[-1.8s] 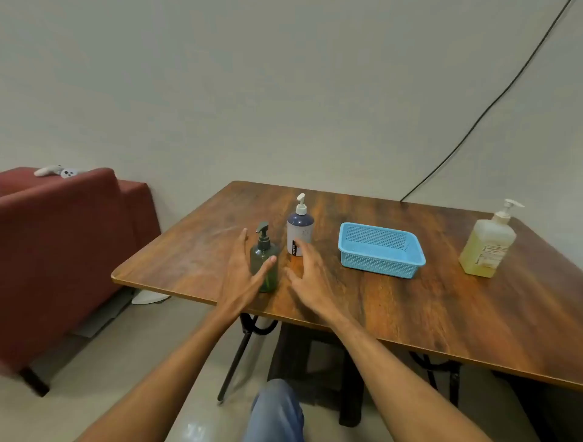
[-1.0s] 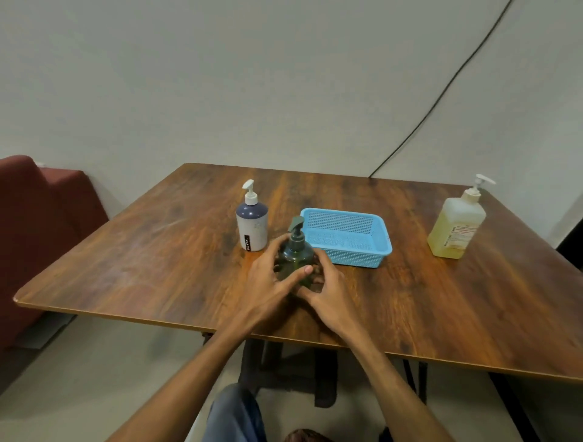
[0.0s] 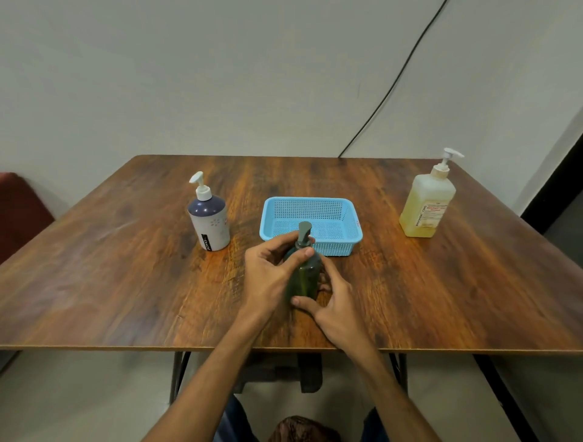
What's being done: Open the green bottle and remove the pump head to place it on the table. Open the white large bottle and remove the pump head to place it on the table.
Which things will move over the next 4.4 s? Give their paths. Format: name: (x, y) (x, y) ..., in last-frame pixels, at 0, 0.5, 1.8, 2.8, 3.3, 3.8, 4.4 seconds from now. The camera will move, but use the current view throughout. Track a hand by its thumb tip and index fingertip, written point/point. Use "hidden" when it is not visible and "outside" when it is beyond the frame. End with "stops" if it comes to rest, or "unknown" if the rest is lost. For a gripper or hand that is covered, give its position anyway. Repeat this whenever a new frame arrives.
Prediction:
green pump head with yellow tube: (303, 239) (303, 239) (298, 225) (221, 277) (232, 286) stops
left hand: (309, 252)/(300, 232) (299, 251)/(305, 232) (310, 232)/(295, 216) (233, 284)/(220, 265) (244, 293)/(231, 274) (262, 289)/(241, 261) (326, 293)/(278, 246)
right hand: (289, 295)/(311, 249) (288, 295)/(311, 250) (285, 295)/(311, 249) (285, 297)/(311, 251) (285, 297)/(313, 251) (284, 300)/(311, 251) (385, 260)/(404, 240)

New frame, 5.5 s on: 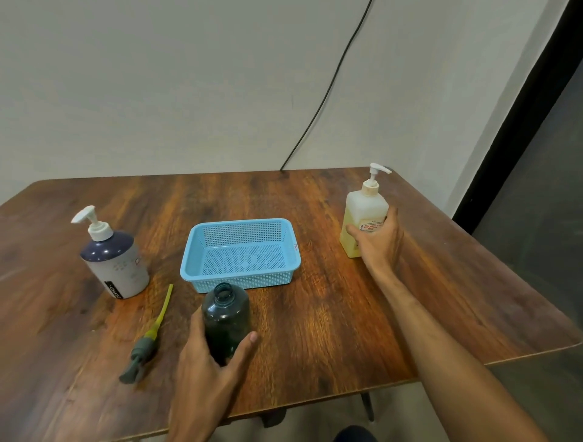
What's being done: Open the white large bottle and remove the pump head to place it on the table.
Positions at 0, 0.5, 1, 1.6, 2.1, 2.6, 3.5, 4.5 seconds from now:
large white bottle of yellow liquid: (363, 223) (332, 273) (295, 321) (294, 322) (296, 312) (296, 310) stops
white pump head with tube: (371, 185) (344, 221) (302, 268) stops
left hand: (257, 340)/(218, 298) (258, 338)/(218, 296) (258, 341)/(215, 295) (260, 381)/(228, 336) (322, 327)/(260, 275) (312, 322)/(261, 280) stops
right hand: (348, 228)/(377, 207) (311, 282)/(344, 249) (271, 331)/(308, 295) (280, 338)/(324, 277) (279, 275)/(302, 256) (286, 269)/(293, 252) (296, 269)/(301, 248) (293, 279)/(294, 252)

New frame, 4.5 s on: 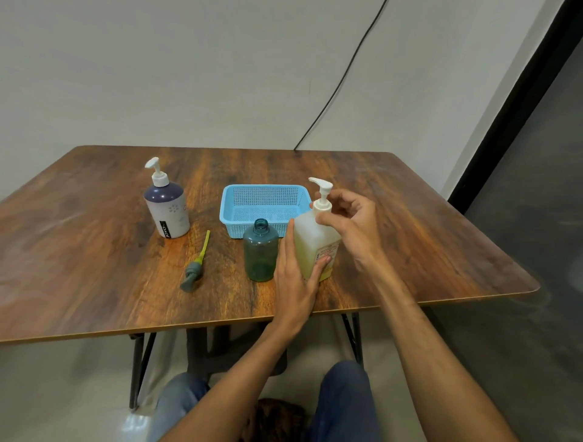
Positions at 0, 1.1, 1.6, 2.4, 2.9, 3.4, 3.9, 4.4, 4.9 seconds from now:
white pump head with tube: (322, 205) (326, 207) (324, 205) (328, 195) (364, 155) (399, 140) (388, 161) (361, 234) (360, 250)
right hand: (316, 216)/(318, 196) (309, 212)/(321, 194) (313, 213)/(332, 190) (322, 198)/(327, 185) (359, 153)/(367, 137) (396, 141)/(407, 123) (382, 160)/(393, 146) (353, 240)/(360, 232) (346, 257)/(359, 242)

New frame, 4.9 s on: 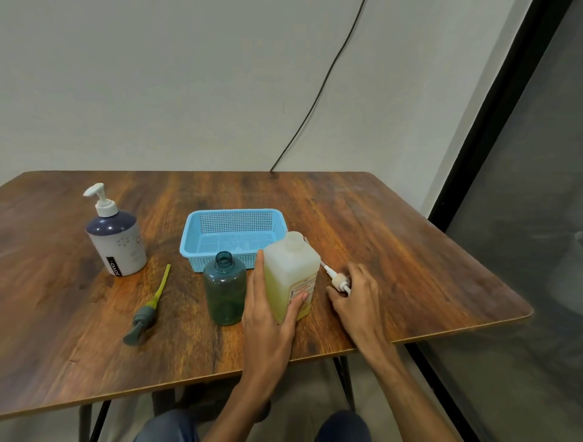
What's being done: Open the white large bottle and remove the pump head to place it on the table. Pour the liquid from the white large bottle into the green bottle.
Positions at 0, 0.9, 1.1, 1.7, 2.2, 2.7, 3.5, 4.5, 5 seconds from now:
large white bottle of yellow liquid: (291, 277) (289, 278) (289, 278) (283, 260) (279, 257) (277, 251) (276, 246) stops
left hand: (302, 291)/(256, 250) (230, 294)/(195, 270) (250, 298)/(205, 257) (250, 300)/(218, 256) (247, 302)/(215, 256) (244, 300)/(212, 255) stops
right hand: (326, 287)/(339, 270) (260, 300)/(300, 250) (264, 295)/(298, 252) (275, 293)/(288, 247) (289, 284)/(288, 238) (287, 279)/(284, 232) (293, 279)/(285, 228) stops

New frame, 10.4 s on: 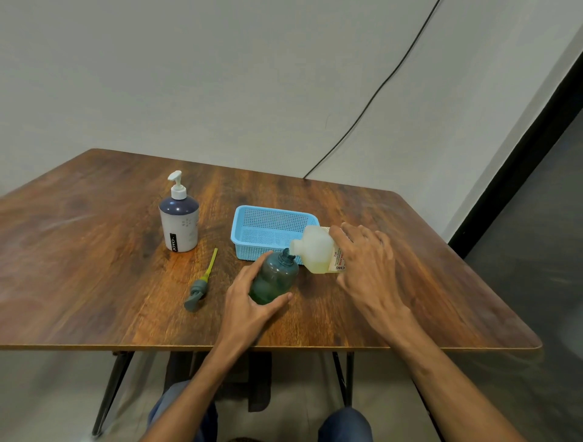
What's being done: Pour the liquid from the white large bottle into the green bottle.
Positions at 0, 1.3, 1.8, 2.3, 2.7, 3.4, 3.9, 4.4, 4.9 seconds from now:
large white bottle of yellow liquid: (324, 250) (321, 250) (322, 250) (321, 250) (322, 249) (322, 249) (325, 249) (325, 253) (332, 270)
right hand: (337, 276)/(333, 231) (332, 271)/(329, 227) (337, 272)/(330, 228) (333, 272)/(329, 227) (335, 274)/(331, 229) (336, 272)/(331, 228) (338, 268)/(333, 226) (337, 279)/(334, 235) (314, 287)/(337, 250)

